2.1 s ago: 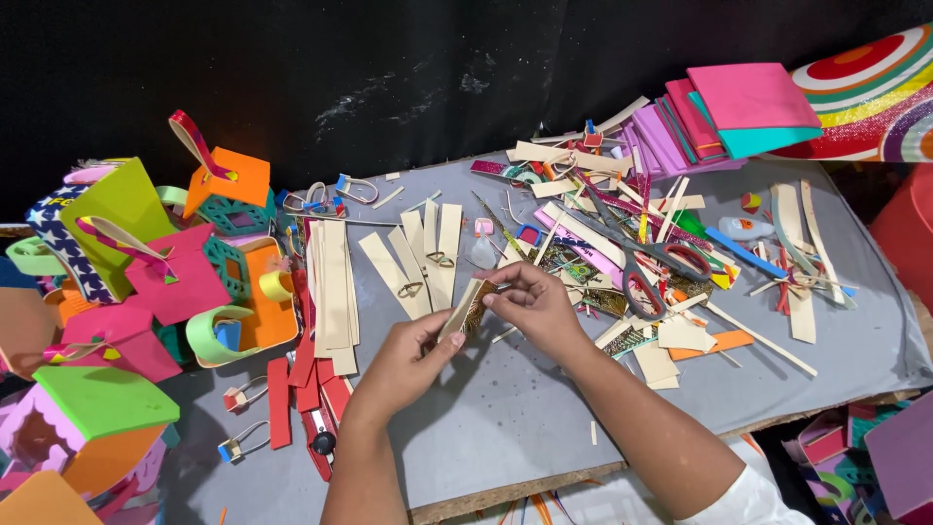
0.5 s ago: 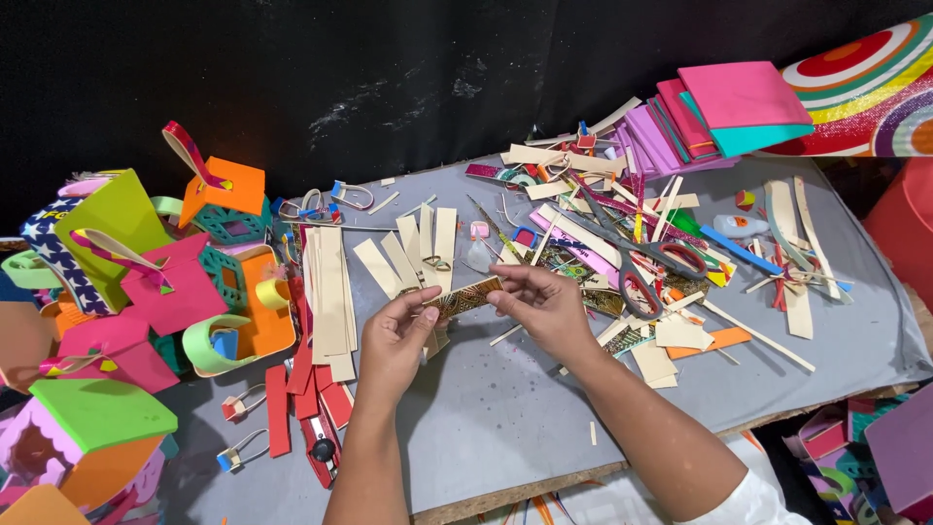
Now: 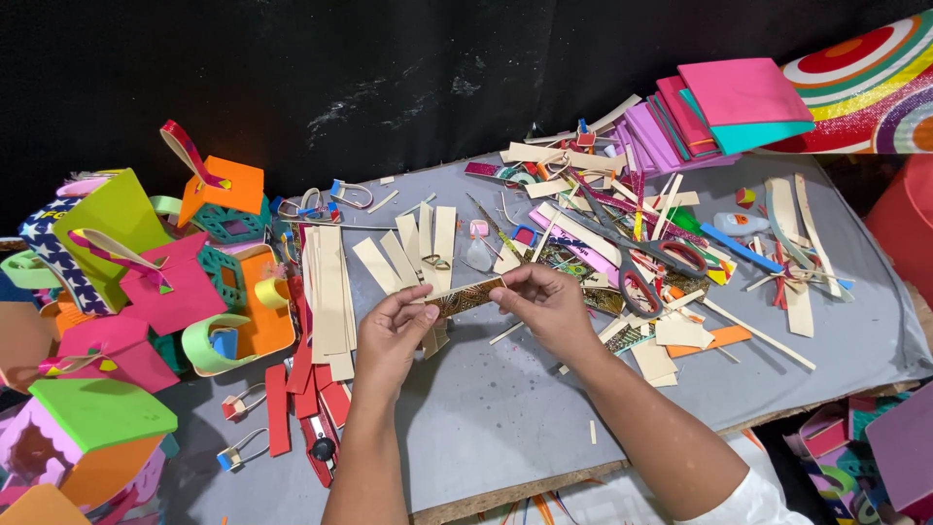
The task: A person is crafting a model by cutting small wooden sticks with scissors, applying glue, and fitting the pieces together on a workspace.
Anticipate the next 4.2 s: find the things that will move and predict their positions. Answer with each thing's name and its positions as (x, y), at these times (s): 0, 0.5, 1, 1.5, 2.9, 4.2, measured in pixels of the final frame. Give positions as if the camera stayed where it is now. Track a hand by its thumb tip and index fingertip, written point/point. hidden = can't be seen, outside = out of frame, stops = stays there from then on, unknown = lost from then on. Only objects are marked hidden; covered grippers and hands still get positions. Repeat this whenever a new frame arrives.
wide cream strip with gold patterned face: (466, 298) (464, 303) (470, 298) (469, 310) (390, 287) (386, 310)
left hand: (435, 310)/(429, 286) (433, 310)/(429, 307) (444, 316)/(444, 306) (436, 325)/(430, 304) (413, 302)/(424, 316) (481, 322)/(478, 312)
right hand: (492, 296)/(498, 281) (495, 301)/(498, 288) (504, 288)/(506, 277) (505, 290)/(499, 269) (539, 261)/(530, 257) (494, 335)/(488, 325)

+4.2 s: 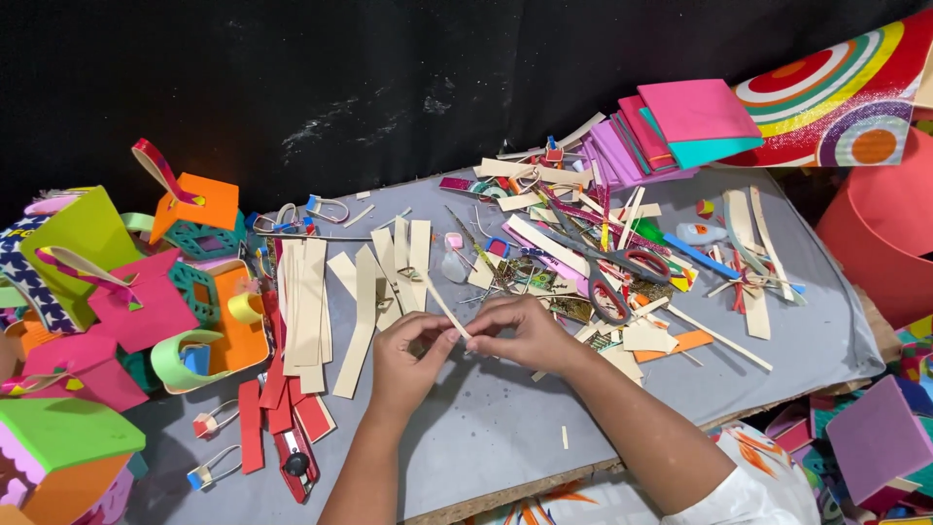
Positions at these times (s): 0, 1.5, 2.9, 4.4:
grey scissors with red-lined handles: (598, 260) (478, 340) (470, 352) (470, 351)
thin cream stick: (445, 308) (356, 284) (333, 292) (332, 287)
left hand: (455, 331)/(453, 322) (376, 307)/(378, 308) (360, 308)/(360, 308) (366, 307)/(368, 309)
right hand: (468, 343)/(462, 334) (477, 378)/(471, 345) (477, 383)/(487, 374) (476, 382)/(490, 370)

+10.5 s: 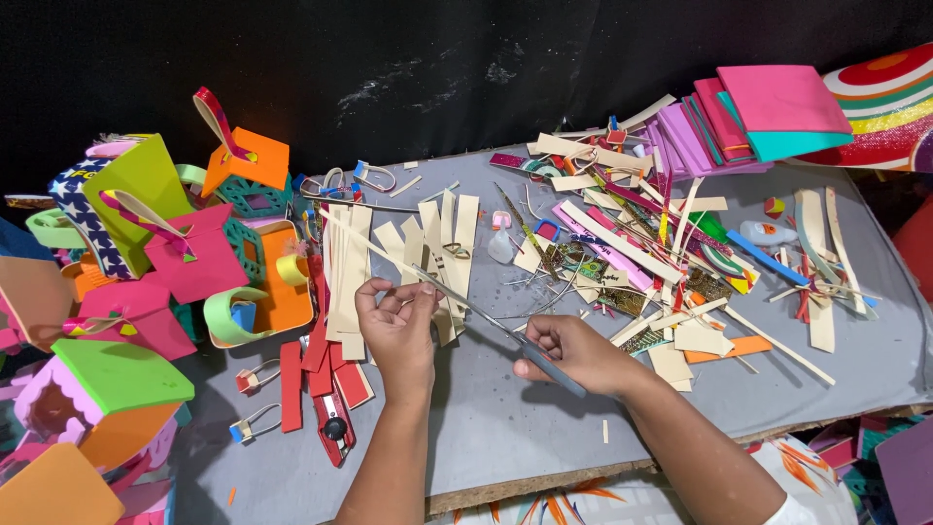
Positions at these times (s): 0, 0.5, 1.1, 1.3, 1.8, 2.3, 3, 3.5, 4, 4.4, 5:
thin cream stick: (389, 258) (387, 254) (388, 255) (388, 255) (404, 259) (411, 259) stops
left hand: (429, 288)/(390, 282) (433, 293)/(393, 287) (433, 292)/(392, 287) (433, 290)/(392, 286) (436, 292)/(400, 284) (444, 295)/(408, 287) (429, 287)/(384, 270) (431, 286)/(386, 275) (426, 283)/(383, 275) (435, 288)/(395, 280) (434, 284)/(395, 278)

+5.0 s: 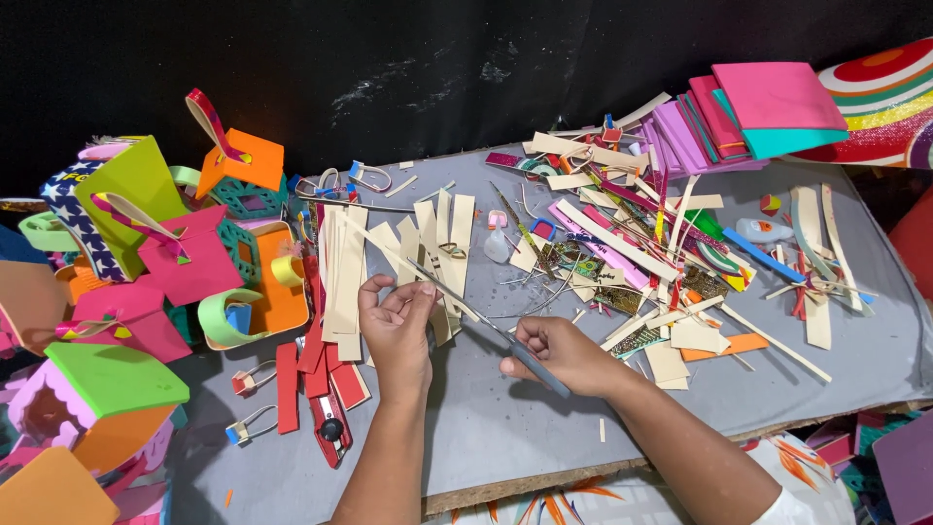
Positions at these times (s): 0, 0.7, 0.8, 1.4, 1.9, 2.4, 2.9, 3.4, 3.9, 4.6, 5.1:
grey scissors with red-lined handles: (501, 334) (501, 335) (501, 334) (501, 333) (506, 331) (505, 330) (502, 328) (552, 284) (537, 284) (660, 223) (658, 233)
thin cream stick: (408, 265) (409, 265) (409, 265) (410, 269) (416, 271) (426, 270) (425, 272) (432, 305) (463, 302) hidden hidden
left hand: (430, 284)/(390, 278) (427, 287)/(390, 282) (428, 289)/(391, 284) (429, 288)/(391, 283) (432, 287)/(397, 279) (444, 290)/(408, 282) (439, 288)/(406, 275) (474, 303)/(471, 292) (496, 313)/(497, 306) (420, 277)/(420, 269) (398, 275)/(393, 266)
right hand: (501, 366)/(523, 360) (503, 370)/(522, 359) (503, 370)/(522, 359) (505, 365)/(531, 361) (504, 364)/(524, 360) (504, 364)/(525, 357) (504, 361)/(521, 354) (522, 321)/(537, 295) (519, 329)/(531, 306) (657, 264)/(674, 248) (668, 274)/(688, 252)

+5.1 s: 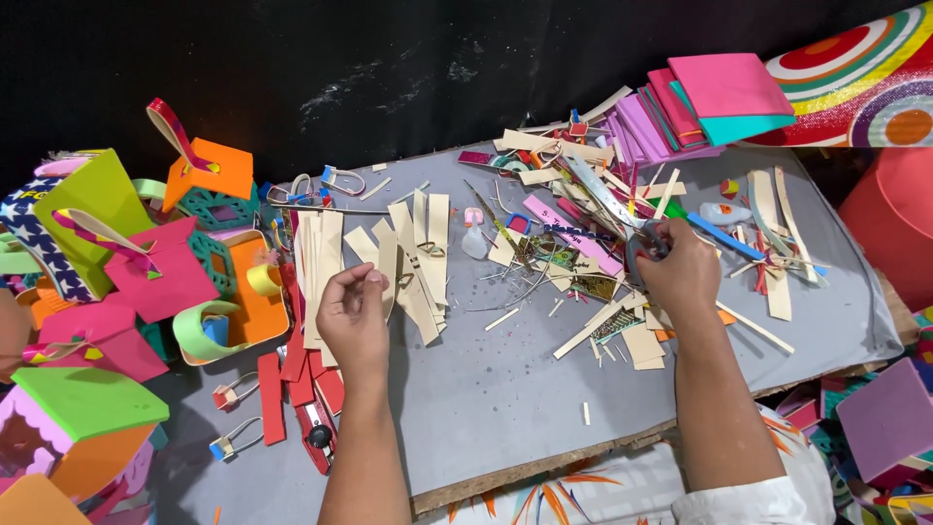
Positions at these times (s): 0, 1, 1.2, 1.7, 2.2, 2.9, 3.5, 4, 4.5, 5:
grey scissors with red-lined handles: (627, 222) (524, 275) (533, 268) (599, 227) (574, 249) (570, 237) (571, 260) (468, 307) (478, 293) (533, 236)
wide cream strip with gold patterned face: (386, 270) (386, 270) (386, 270) (386, 270) (382, 268) (358, 260) (376, 266) stops
cream strip with multicolored face: hidden (464, 310) (419, 304) (316, 332) (407, 283) (374, 279) (381, 310) (401, 302) (412, 289) (315, 298)
left hand: (377, 277)/(371, 268) (472, 318)/(471, 301) (407, 294)/(420, 290) (285, 305)/(300, 315) (416, 303)/(405, 291) (382, 311)/(363, 286) (341, 288)/(374, 270) (350, 286)/(377, 264) (396, 280)/(420, 259) (319, 301)/(275, 276)
right hand: (639, 260)/(656, 238) (517, 329)/(524, 304) (530, 301)/(541, 277) (600, 257)/(613, 240) (575, 278)/(597, 263) (580, 275)/(597, 260) (539, 295)/(562, 275) (465, 345)/(474, 322) (475, 329)/(489, 312) (515, 276)/(533, 265)

